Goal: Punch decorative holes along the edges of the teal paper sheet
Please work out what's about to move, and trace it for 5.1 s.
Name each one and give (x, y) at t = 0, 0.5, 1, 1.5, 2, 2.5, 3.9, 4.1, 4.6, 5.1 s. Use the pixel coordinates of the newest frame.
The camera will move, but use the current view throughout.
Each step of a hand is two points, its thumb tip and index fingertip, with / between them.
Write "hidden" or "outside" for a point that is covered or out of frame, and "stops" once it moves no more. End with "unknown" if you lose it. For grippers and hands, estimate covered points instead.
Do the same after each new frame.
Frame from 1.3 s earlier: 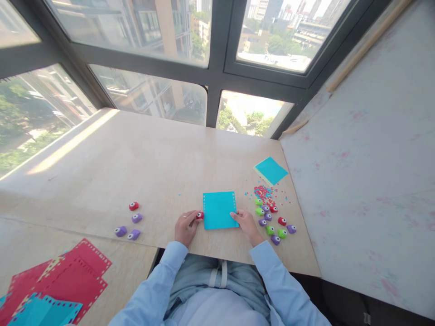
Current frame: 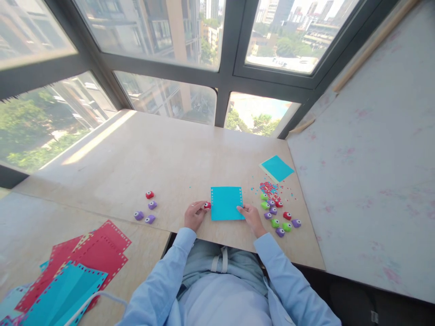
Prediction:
left hand: (207, 207)/(208, 203) (208, 207)/(209, 203) (209, 209)/(210, 203) (210, 211)/(211, 205) (211, 211)/(211, 205) (212, 211)/(212, 204) (211, 209)/(210, 204) (207, 206)/(208, 205) (207, 205)/(204, 215) (213, 203)/(205, 209)

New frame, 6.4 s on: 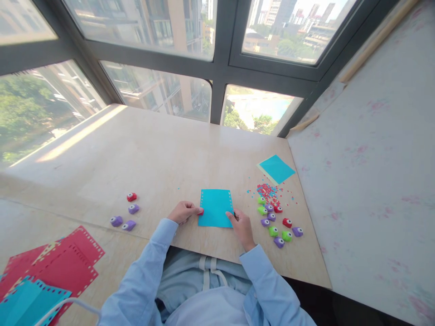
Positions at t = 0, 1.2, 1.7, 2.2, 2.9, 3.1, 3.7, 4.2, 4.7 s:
red craft hole punch: (200, 212) (200, 212) (201, 212) (199, 212) (189, 202) (189, 204) (218, 221) (245, 216) (248, 214)
left hand: (205, 209)/(193, 212) (199, 214)/(199, 209) (204, 213)/(196, 210) (201, 208)/(191, 210) (194, 203)/(190, 202) (196, 204)/(190, 202) (219, 217)/(214, 220) (228, 223)/(225, 217) (229, 222)/(225, 211)
right hand: (228, 212)/(229, 219) (229, 213)/(230, 219) (230, 215)/(230, 219) (232, 216)/(230, 213) (229, 218)/(225, 209) (230, 216)/(227, 208) (227, 228)/(226, 217) (244, 219)/(243, 210) (251, 218)/(249, 208)

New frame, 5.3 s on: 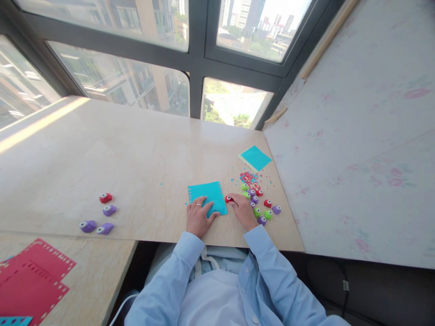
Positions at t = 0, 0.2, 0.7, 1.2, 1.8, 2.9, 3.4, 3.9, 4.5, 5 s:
left hand: (218, 212)/(213, 203) (217, 212)/(213, 204) (218, 213)/(214, 204) (216, 209)/(212, 203) (213, 207)/(213, 205) (226, 222)/(227, 208) (226, 222)/(225, 208) (207, 203)/(206, 197) (208, 203)/(208, 201) (210, 205)/(210, 204)
right hand: (232, 201)/(226, 196) (231, 201)/(225, 197) (230, 200)/(223, 194) (231, 207)/(225, 202) (231, 203)/(223, 197) (229, 205)/(225, 197) (228, 208)/(225, 200) (228, 211)/(225, 205) stops

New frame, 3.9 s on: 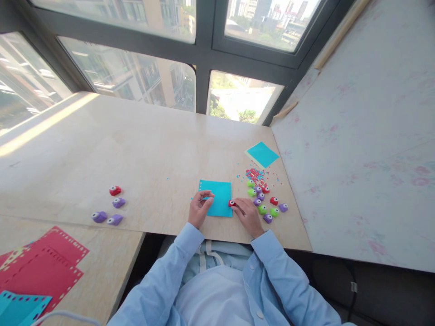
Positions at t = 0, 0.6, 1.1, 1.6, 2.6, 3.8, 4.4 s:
left hand: (212, 198)/(211, 193) (213, 199)/(213, 197) (215, 201)/(215, 199) (222, 211)/(227, 208) (224, 209)/(228, 204) stops
right hand: (233, 207)/(230, 201) (233, 206)/(230, 200) (233, 206)/(231, 200) (233, 206)/(232, 199) (232, 206)/(231, 198) (228, 202)/(237, 208) (230, 203)/(236, 208)

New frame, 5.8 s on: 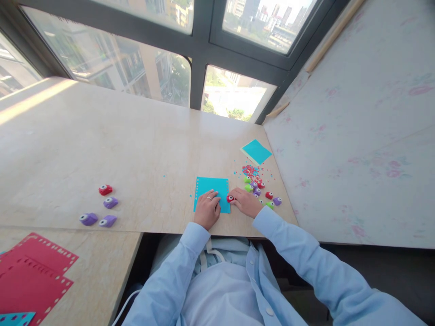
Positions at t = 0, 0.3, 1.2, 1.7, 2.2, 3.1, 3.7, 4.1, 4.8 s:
teal paper sheet with punched edges: (211, 194) (212, 193) (211, 191) (210, 193) (208, 193) (228, 200) (223, 213) (225, 213) (230, 212)
red craft hole punch: (230, 199) (232, 197) (231, 195) (228, 190) (226, 194) (244, 193) (240, 198) (241, 199) (245, 199)
left hand: (218, 203)/(222, 200) (218, 202)/(222, 200) (217, 201)/(221, 197) (221, 203)/(225, 194) (218, 202)/(227, 197) (231, 187)/(226, 173) (228, 190)/(226, 184) (230, 192)/(227, 186) (230, 196)/(230, 195)
right hand: (231, 201)/(228, 197) (234, 200)/(230, 196) (231, 198)/(227, 193) (228, 193)/(225, 187) (226, 198)/(226, 187) (250, 198)/(243, 181) (243, 203)/(235, 189) (243, 206)/(234, 191) (248, 205)/(238, 190)

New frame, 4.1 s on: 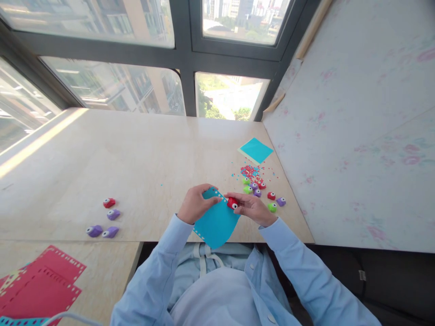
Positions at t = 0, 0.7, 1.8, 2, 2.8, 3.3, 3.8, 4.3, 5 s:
teal paper sheet with punched edges: (216, 219) (221, 219) (212, 204) (207, 201) (196, 206) (195, 224) (198, 230) (199, 235) (197, 238)
red craft hole punch: (232, 204) (237, 203) (230, 198) (229, 200) (218, 216) (221, 234) (222, 243) (225, 241) (224, 239)
left hand: (220, 197)/(218, 191) (220, 202)/(221, 200) (214, 215)/(215, 199) (219, 229)/(223, 229) (213, 216)/(216, 223) (214, 236)/(217, 238) (215, 247)/(217, 246) (221, 252)/(221, 250) (220, 254)/(220, 251)
right hand: (234, 211)/(226, 195) (239, 209)/(230, 194) (232, 198)/(232, 197) (231, 199)/(231, 200) (217, 219)/(219, 213) (219, 242)/(225, 230) (221, 251)/(224, 236) (226, 249)/(226, 234) (226, 245)/(226, 233)

